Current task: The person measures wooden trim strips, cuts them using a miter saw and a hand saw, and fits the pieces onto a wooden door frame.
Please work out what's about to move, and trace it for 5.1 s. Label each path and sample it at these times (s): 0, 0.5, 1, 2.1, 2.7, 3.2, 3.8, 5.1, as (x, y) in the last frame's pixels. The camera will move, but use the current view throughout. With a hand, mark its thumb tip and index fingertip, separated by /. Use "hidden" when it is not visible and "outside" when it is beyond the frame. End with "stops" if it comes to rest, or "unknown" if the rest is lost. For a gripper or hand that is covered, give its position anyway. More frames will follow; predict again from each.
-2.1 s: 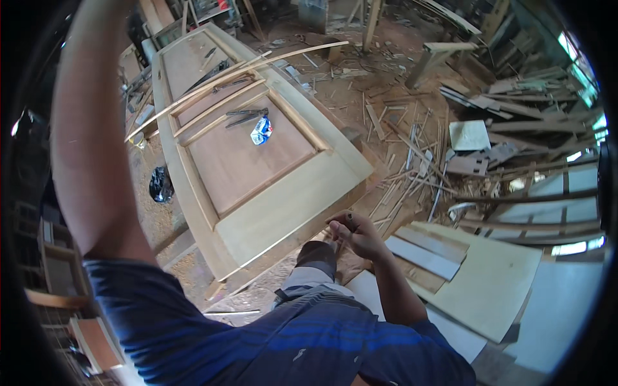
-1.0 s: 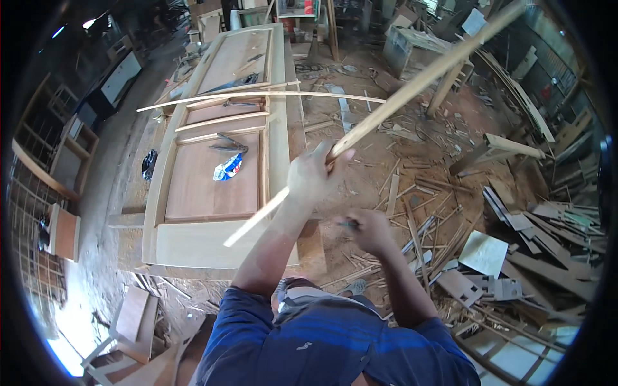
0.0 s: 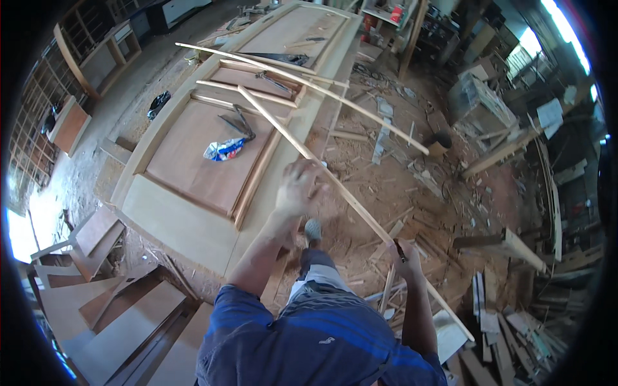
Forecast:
long wooden trim strip: (340, 188) (304, 134) (284, 126) (266, 116) (263, 116) (274, 118) (278, 125) (278, 127)
dark pencil: (400, 250) (347, 150) (334, 135) (341, 137) (341, 136) (326, 129) (305, 127) (302, 127)
left hand: (325, 188)/(321, 171) (273, 136)/(267, 131) (191, 102)/(188, 103) (193, 95)/(189, 96) (192, 96)/(186, 95) (183, 100)/(181, 101) stops
right hand: (389, 244)/(394, 250) (337, 145)/(345, 150) (324, 132)/(329, 136) (329, 138)/(333, 135) (330, 138)/(334, 135) (313, 130)/(316, 121) (300, 128)/(296, 118) (294, 127)/(292, 119)

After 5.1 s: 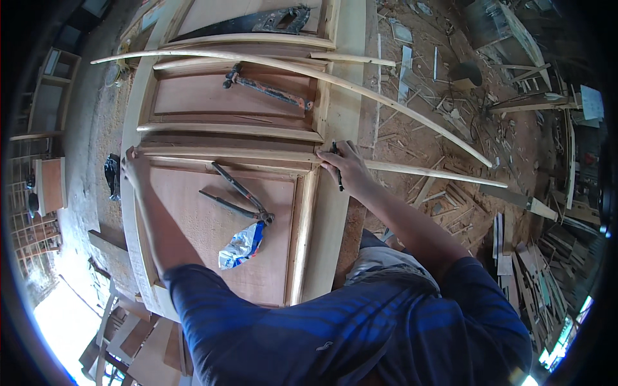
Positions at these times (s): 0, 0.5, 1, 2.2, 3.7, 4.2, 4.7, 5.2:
long wooden trim strip: (295, 156) (308, 156) (306, 155) (311, 156) (388, 197) (319, 155) (326, 139) (333, 124)
long bowed wooden trim strip: (314, 73) (314, 73) (314, 73) (314, 73) (314, 73) (312, 73) (320, 30) (302, 43)
dark pencil: (338, 166) (337, 165) (338, 192) (329, 179) (453, 175) (421, 124) (391, 87) (367, 61)
left hand: (141, 146)/(135, 147) (317, 181)/(301, 147) (317, 177)/(302, 147) (320, 173)/(303, 146) (351, 218)/(339, 216) (340, 262)/(332, 268) (351, 246)/(341, 252) (336, 222)/(325, 226)
right hand: (323, 166)/(318, 154) (330, 163)/(320, 152) (331, 186)/(329, 174) (330, 183)/(328, 170) (438, 185)/(438, 170) (422, 127)/(422, 111) (409, 50)/(408, 38) (363, 75)/(359, 57)

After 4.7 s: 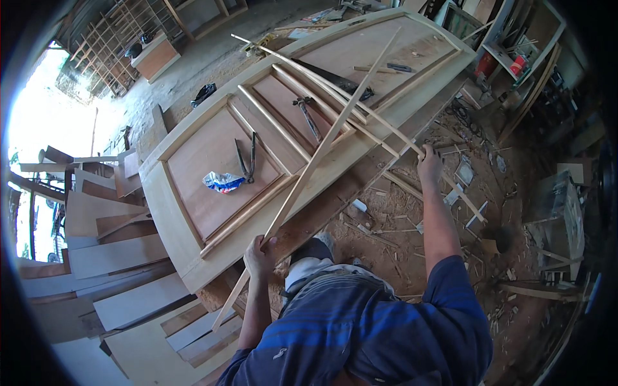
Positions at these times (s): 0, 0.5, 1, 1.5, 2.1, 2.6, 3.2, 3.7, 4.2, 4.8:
long wooden trim strip: (313, 164) (329, 166) (323, 169) (323, 178) (326, 174) (317, 171) (311, 177) (309, 170) (313, 169) (321, 169)
long bowed wooden trim strip: (372, 113) (355, 114) (352, 115) (348, 119) stops
short wooden strip: (376, 139) (376, 139) (376, 139) (332, 195) (328, 202) (322, 194) stops
dark pencil: (379, 165) (383, 147) (386, 140) (342, 194) (336, 198) (330, 192) (338, 183) (315, 161) (314, 161) (300, 139)
left hand: (274, 239)/(265, 240) (281, 221)/(273, 221) (288, 210)/(280, 211) (299, 205)/(291, 203) (302, 200)/(293, 195) (297, 192)/(291, 190) (300, 195)/(296, 180) (298, 191)/(294, 180) (303, 189)/(295, 183) (292, 187)/(284, 188)
right hand: (421, 156)/(425, 146) (376, 156)/(382, 142) (382, 142)/(386, 135) (334, 198)/(339, 190) (329, 202)/(331, 198) (326, 196)/(327, 192) (328, 190)/(332, 183) (314, 172)/(311, 162) (313, 174)/(311, 165) (312, 139)/(304, 142)

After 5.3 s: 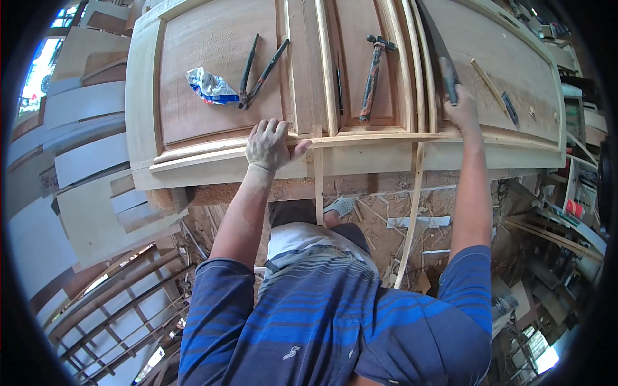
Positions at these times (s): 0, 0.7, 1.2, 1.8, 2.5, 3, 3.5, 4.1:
hand saw with dark handle: (441, 56) (331, 176) (318, 198) (319, 207) (321, 207) (319, 220) stops
right hand: (446, 99)/(449, 89) (340, 237)/(351, 242) (321, 251)/(331, 256) (321, 252)/(333, 257) (320, 251)/(330, 253) (319, 257)/(329, 258) (323, 257)/(333, 258) (323, 259)/(334, 262)

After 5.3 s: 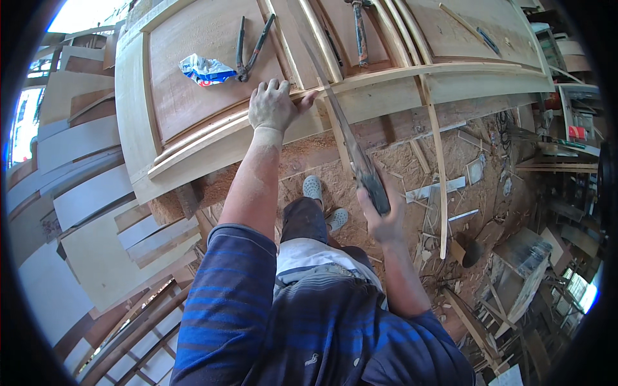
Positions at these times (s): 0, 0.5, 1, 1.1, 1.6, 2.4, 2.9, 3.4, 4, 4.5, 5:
hand saw with dark handle: (346, 130) (342, 128) (344, 132) (356, 167) (353, 165) (324, 77) (327, 79) (322, 72) (331, 104) (328, 92) (327, 87)
right hand: (360, 192)/(369, 168) (354, 190)/(366, 165) (356, 192)/(365, 170) (366, 221)/(376, 199) (362, 216)/(373, 190) (343, 148)/(352, 130) (342, 141)/(352, 123) (340, 140)/(351, 124) (341, 164)/(351, 146) (341, 150)/(350, 133) (341, 142)/(348, 128)

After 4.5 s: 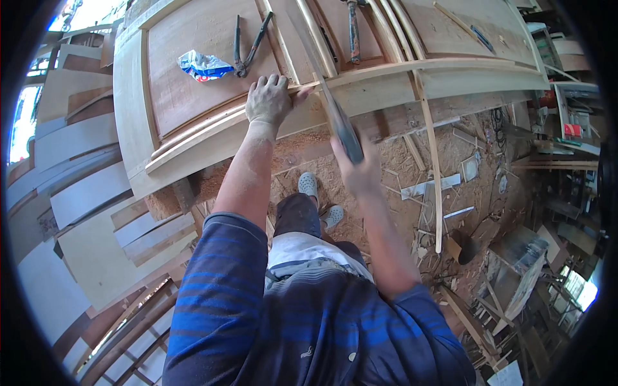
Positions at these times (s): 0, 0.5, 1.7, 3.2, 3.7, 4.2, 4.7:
long wooden trim strip: (336, 82) (337, 82) (336, 83) (333, 83) (307, 85) (301, 83) (302, 82)
hand saw with dark handle: (323, 87) (322, 82) (349, 161) (337, 126) (331, 101) (372, 94) (344, 42)
right hand: (336, 142)/(344, 127) (336, 134)/(343, 122) (359, 217)/(369, 194) (351, 181)/(360, 161) (349, 157)/(355, 139) (375, 147)/(390, 122) (348, 112)/(359, 76)

